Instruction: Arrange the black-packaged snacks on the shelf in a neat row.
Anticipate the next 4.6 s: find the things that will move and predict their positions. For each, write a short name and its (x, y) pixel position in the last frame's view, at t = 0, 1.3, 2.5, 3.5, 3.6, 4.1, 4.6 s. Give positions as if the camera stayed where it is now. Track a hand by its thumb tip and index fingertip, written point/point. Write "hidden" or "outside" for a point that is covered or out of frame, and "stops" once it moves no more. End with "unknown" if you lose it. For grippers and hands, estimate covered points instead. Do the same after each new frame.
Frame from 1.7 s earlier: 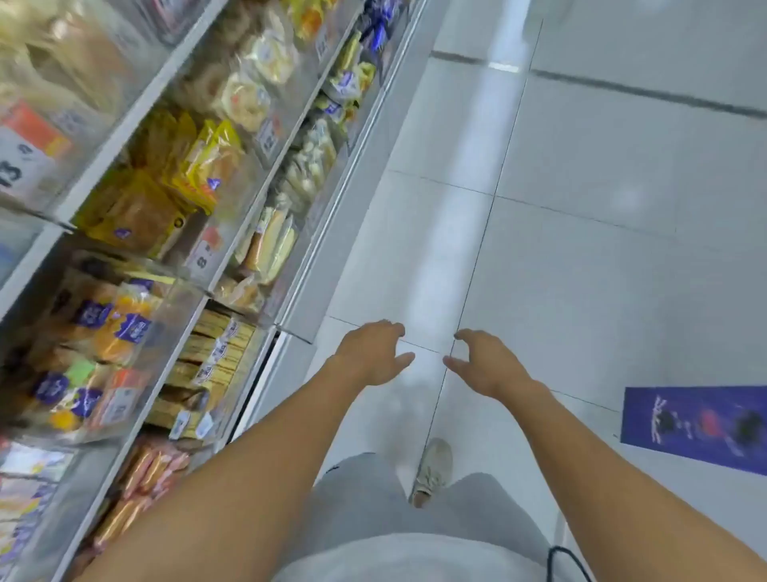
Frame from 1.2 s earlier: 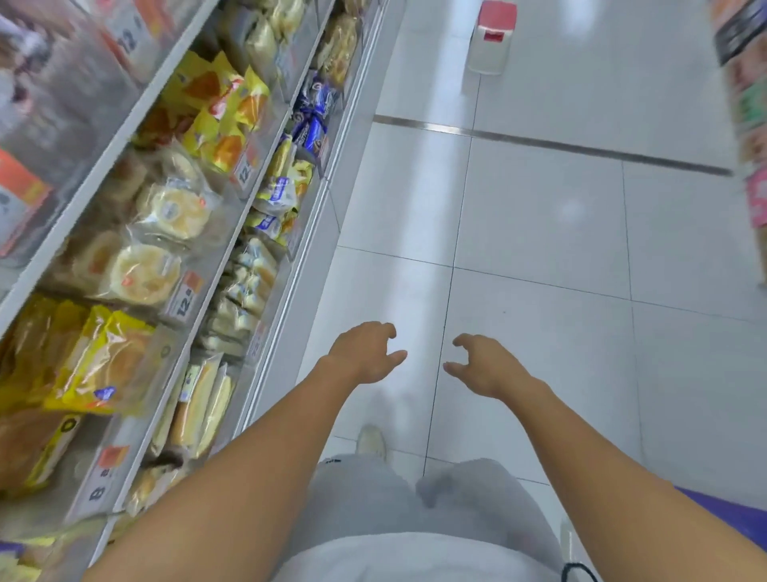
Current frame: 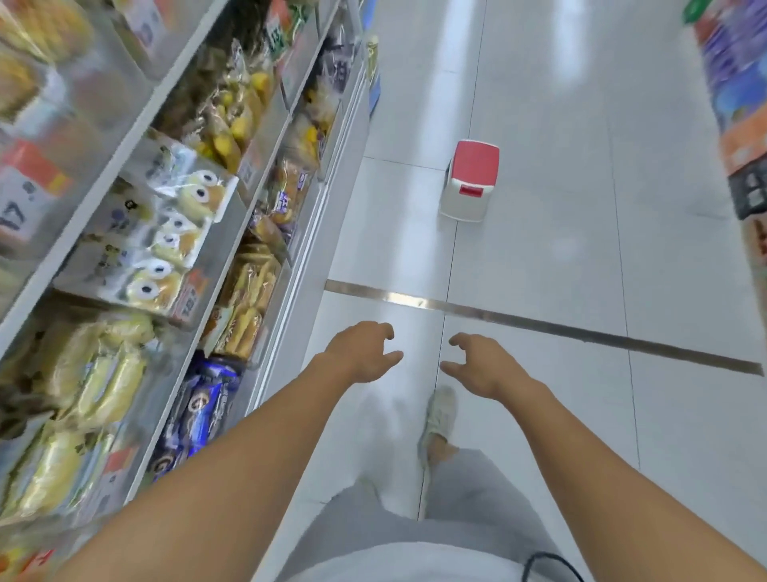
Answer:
clear plastic bin: (309, 130) (309, 130) (309, 130) (309, 130) (309, 130) (309, 126) (328, 129)
left hand: (400, 351)/(388, 333) (377, 49)/(366, 61) (349, 74)/(342, 78) (343, 115)/(334, 113) (338, 124)/(327, 120) (332, 128)/(328, 128) (351, 129)/(347, 128)
right hand: (443, 362)/(453, 338) (397, 37)/(397, 42) (351, 77)/(343, 77) (358, 116)/(351, 114) (353, 122)/(341, 119) (339, 107)/(341, 111) (359, 111)/(360, 115)

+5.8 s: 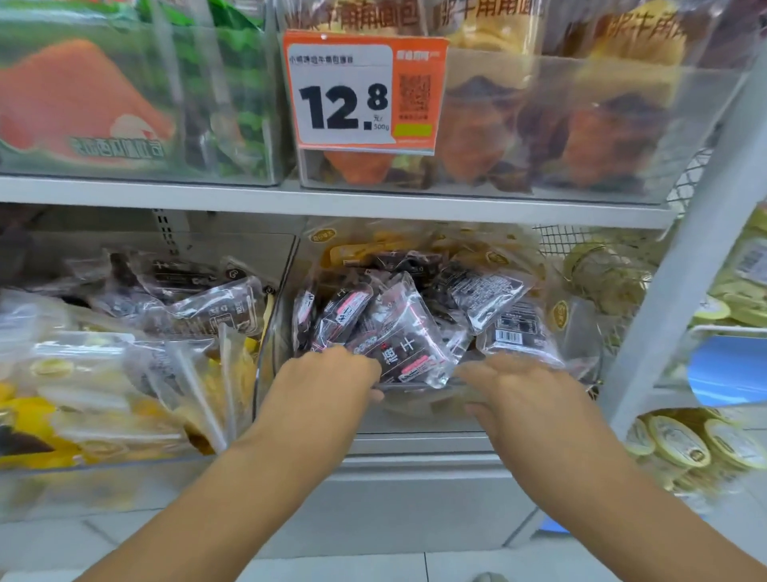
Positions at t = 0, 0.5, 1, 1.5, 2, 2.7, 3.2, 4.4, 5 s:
clear plastic bin: (425, 336) (427, 334) (455, 382) (476, 378) (455, 406) stops
black snack packet: (304, 318) (304, 318) (304, 318) (304, 318) (304, 318) (296, 360) (251, 255) outside outside
bunch of black snack packets: (344, 312) (344, 312) (344, 312) (344, 312) (344, 312) (364, 354) (409, 263) (94, 327) (73, 321)
left hand: (382, 379)/(365, 385) (386, 377)/(363, 391) (416, 469)/(384, 453) (414, 498)/(387, 466) (210, 477)/(187, 474) (283, 418)/(298, 358) (196, 248)/(183, 227) outside (310, 477)/(315, 379)
right hand: (460, 391)/(452, 372) (487, 402)/(467, 388) (524, 499)/(533, 500) (403, 498)/(438, 509) (302, 378)/(388, 318) (342, 360)/(367, 348) (446, 241)/(452, 229) (14, 295)/(98, 256) (364, 450)/(457, 398)

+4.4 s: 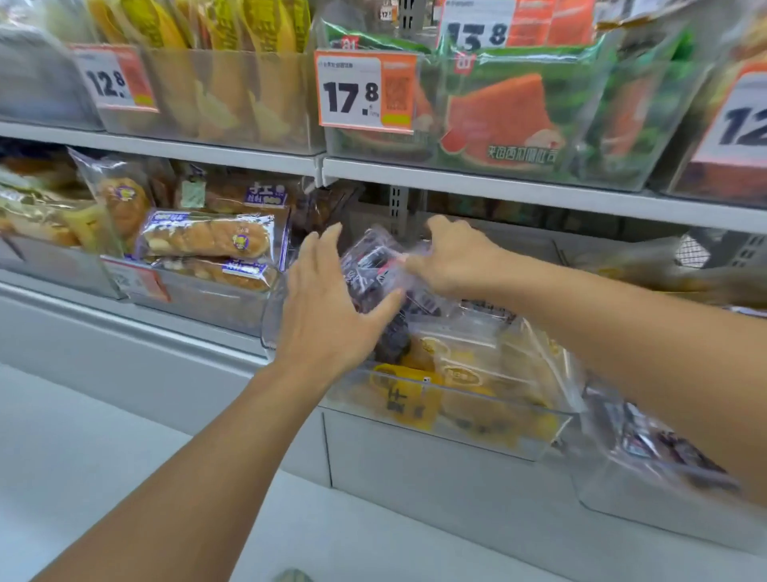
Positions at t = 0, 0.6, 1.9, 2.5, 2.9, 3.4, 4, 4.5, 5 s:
black snack packet: (366, 274) (386, 317) hidden hidden hidden hidden hidden hidden hidden
black snack packet: (653, 438) (653, 438) (676, 297) (725, 368) (691, 311) (736, 287) (692, 232) (449, 213) (451, 252)
black snack packet: hidden hidden outside outside outside outside (760, 260) (472, 213) (465, 255)
bunch of black snack packets: outside outside outside outside outside outside outside (576, 245) (516, 269)
left hand: (396, 289)/(340, 231) (738, 444)/(715, 364) (729, 313)/outside outside/(766, 364) outside outside (709, 282)/(705, 213) (437, 240)/(443, 200) (431, 266)/(444, 220)
right hand: (398, 254)/(429, 235) (761, 439)/outside outside outside outside outside/(761, 364) outside (580, 260)/(580, 244) (514, 303)/(509, 248)

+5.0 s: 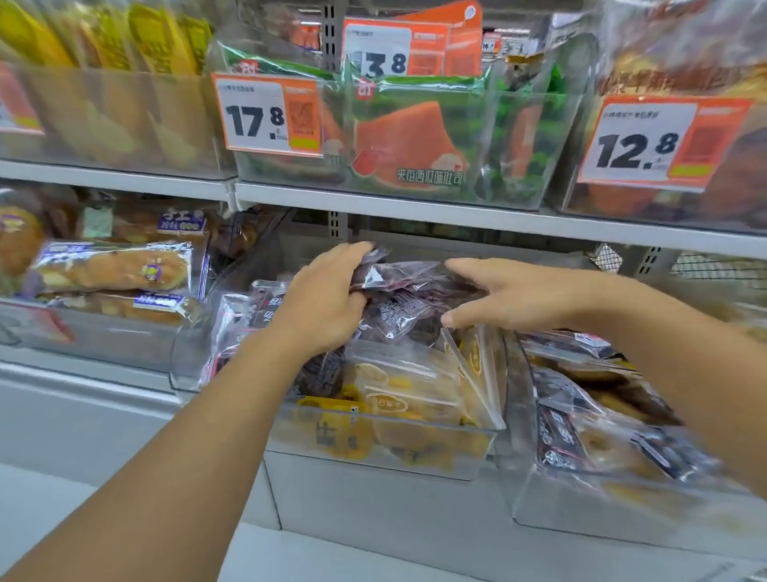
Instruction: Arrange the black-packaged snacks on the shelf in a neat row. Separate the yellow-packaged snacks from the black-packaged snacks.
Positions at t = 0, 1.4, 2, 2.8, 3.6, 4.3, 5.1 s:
black snack packet: (378, 274) (359, 274) hidden hidden hidden hidden hidden
black snack packet: (563, 426) (537, 400) (420, 277) (374, 277) (450, 291) stops
bunch of yellow dried mango packets: (407, 386) (407, 386) (407, 386) (407, 386) (407, 394) (449, 359) (606, 392)
left hand: (358, 289)/(369, 242) (429, 418)/(446, 346) (416, 362)/(368, 294) (360, 358)/(353, 274) (393, 409)/(390, 358) (402, 419)/(394, 317) (595, 466)/(565, 361)
right hand: (436, 323)/(433, 266) (543, 422)/(526, 391) (453, 309)/(409, 259) (386, 287)/(380, 237) (396, 417)/(450, 387) (482, 340)/(497, 349) (653, 367)/(642, 356)

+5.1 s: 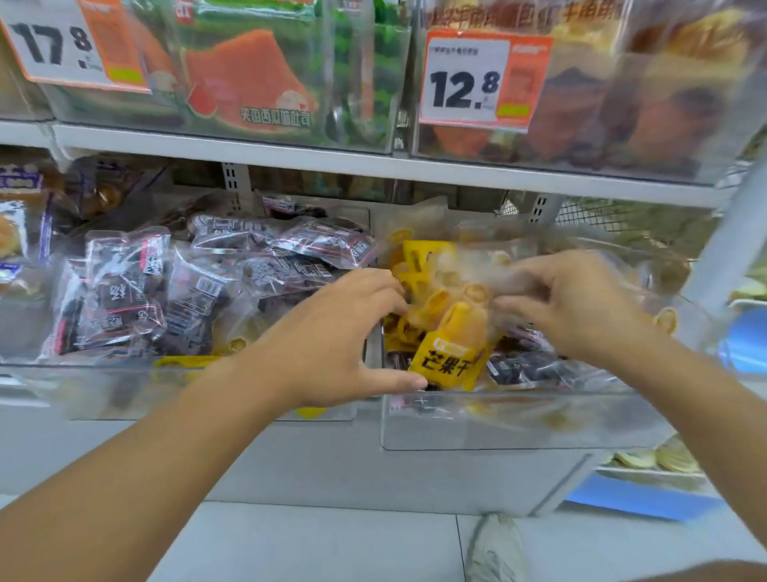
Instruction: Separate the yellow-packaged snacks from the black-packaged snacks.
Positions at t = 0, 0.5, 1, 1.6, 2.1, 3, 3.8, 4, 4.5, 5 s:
bunch of yellow dried mango packets: (455, 324) (465, 322) (433, 296) (439, 271) stops
black snack packet: (411, 370) (411, 370) (411, 370) (408, 352) (416, 366) (236, 213) (139, 241) stops
left hand: (427, 386)/(418, 299) (424, 339)/(421, 337) (399, 394)/(398, 344) (371, 376)/(398, 369) (365, 406)/(406, 360) (265, 285)/(217, 230) (218, 293)/(217, 218) (195, 338)/(204, 228) (192, 315)/(187, 226) (210, 330)/(188, 221)
right hand: (495, 298)/(485, 289) (490, 349)/(460, 269) (439, 303)/(486, 276) (408, 382)/(378, 330) (449, 406)/(384, 360) (294, 230)/(287, 199) (241, 336)/(306, 333) (211, 364)/(235, 350) (218, 360)/(227, 306) (206, 368)/(227, 280)

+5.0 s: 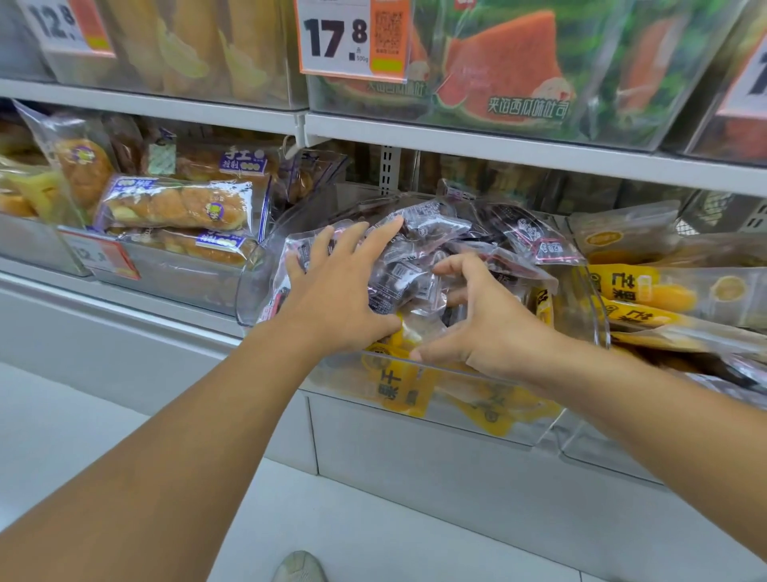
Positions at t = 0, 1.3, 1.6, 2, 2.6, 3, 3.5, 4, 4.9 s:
bunch of yellow dried mango packets: (398, 372) (401, 367) (407, 362) (420, 346) (412, 353) (408, 349) (398, 355) (460, 290) (633, 265)
left hand: (402, 321)/(402, 211) (369, 300)/(382, 214) (375, 301)/(383, 215) (414, 322)/(388, 207) (390, 294)/(384, 206) (369, 279)/(376, 204) (367, 273)/(370, 200) (368, 274)/(363, 202) (534, 344)/(487, 230)
right hand: (409, 360)/(429, 275) (402, 362)/(431, 326) (414, 342)/(434, 311) (423, 323)/(400, 248) (418, 362)/(412, 261) (401, 358)/(410, 296) (382, 339)/(402, 317) (472, 280)/(507, 278) (695, 255)/(692, 252)

